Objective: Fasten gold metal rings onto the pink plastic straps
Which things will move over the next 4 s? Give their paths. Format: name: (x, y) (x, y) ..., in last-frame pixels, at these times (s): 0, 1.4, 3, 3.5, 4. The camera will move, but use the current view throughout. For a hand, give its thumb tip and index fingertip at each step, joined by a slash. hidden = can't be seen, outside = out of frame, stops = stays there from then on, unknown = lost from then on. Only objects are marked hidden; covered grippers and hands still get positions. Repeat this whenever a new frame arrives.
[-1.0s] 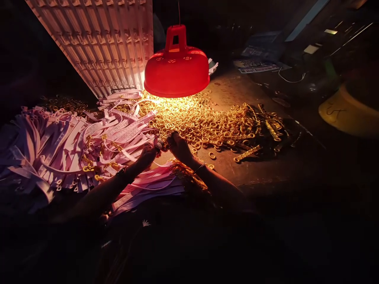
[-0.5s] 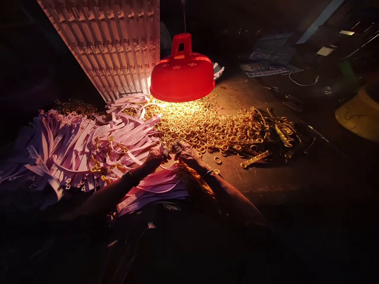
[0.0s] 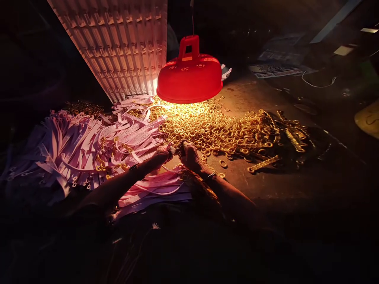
pink plastic strap: (169, 150) (168, 151) (162, 161) (171, 165) (164, 164)
left hand: (176, 152)/(171, 154) (178, 140)/(172, 148) (177, 168)/(169, 174) (161, 168)/(163, 163) (151, 167)/(148, 167)

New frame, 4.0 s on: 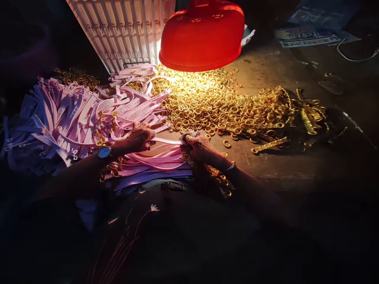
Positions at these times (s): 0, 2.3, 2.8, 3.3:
left hand: (153, 144)/(149, 143) (151, 141)/(149, 141) (152, 127)/(152, 126) (160, 122)/(159, 123)

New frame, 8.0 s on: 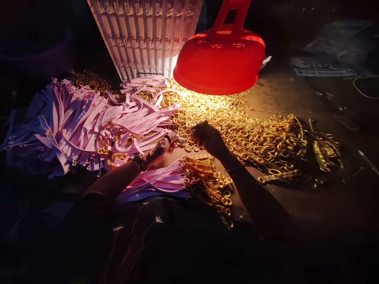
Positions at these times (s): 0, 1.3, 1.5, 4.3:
pink plastic strap: hidden (184, 154) (183, 173) hidden
gold metal chain piece: (193, 131) (190, 155) (189, 176) hidden
right hand: (192, 128)/(196, 131) (181, 163)/(187, 159) (180, 181)/(187, 176) (280, 152)/(279, 143)

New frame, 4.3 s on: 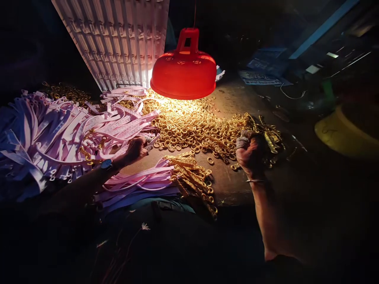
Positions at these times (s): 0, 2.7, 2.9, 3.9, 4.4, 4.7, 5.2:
gold metal chain piece: (246, 137) (178, 129) (168, 134) (164, 139) hidden hidden hidden
gold metal ring: hidden hidden hidden hidden (186, 117) (170, 135) (165, 144)
left hand: (149, 149)/(148, 149) (160, 137)/(152, 142) (166, 138)/(158, 143) unknown
right hand: (240, 141)/(239, 134) (172, 131)/(173, 132) (166, 134)/(166, 133) (164, 137)/(166, 141) (184, 117)/(184, 119) (169, 132)/(167, 134) (165, 141)/(165, 142)

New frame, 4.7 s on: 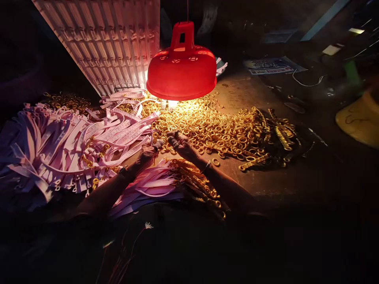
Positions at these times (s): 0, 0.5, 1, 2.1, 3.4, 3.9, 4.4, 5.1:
gold metal ring: (169, 139) (166, 149) (170, 145) (169, 149) (168, 149) (168, 149) (169, 150) hidden
right hand: (168, 137)/(167, 138) (165, 145)/(166, 146) (172, 136)/(171, 140) unknown

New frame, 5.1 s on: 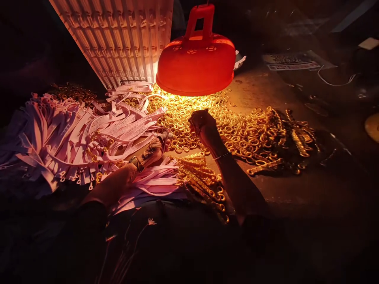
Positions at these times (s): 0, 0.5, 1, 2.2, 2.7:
pink plastic strap: (164, 147) (164, 147) (167, 147) (173, 172) (172, 167)
gold metal chain piece: hidden hidden hidden (182, 177) (178, 170)
right hand: (191, 113)/(193, 118) (177, 133)/(181, 141) (176, 132)/(181, 139) (175, 181)/(180, 178) (172, 179)/(178, 177)

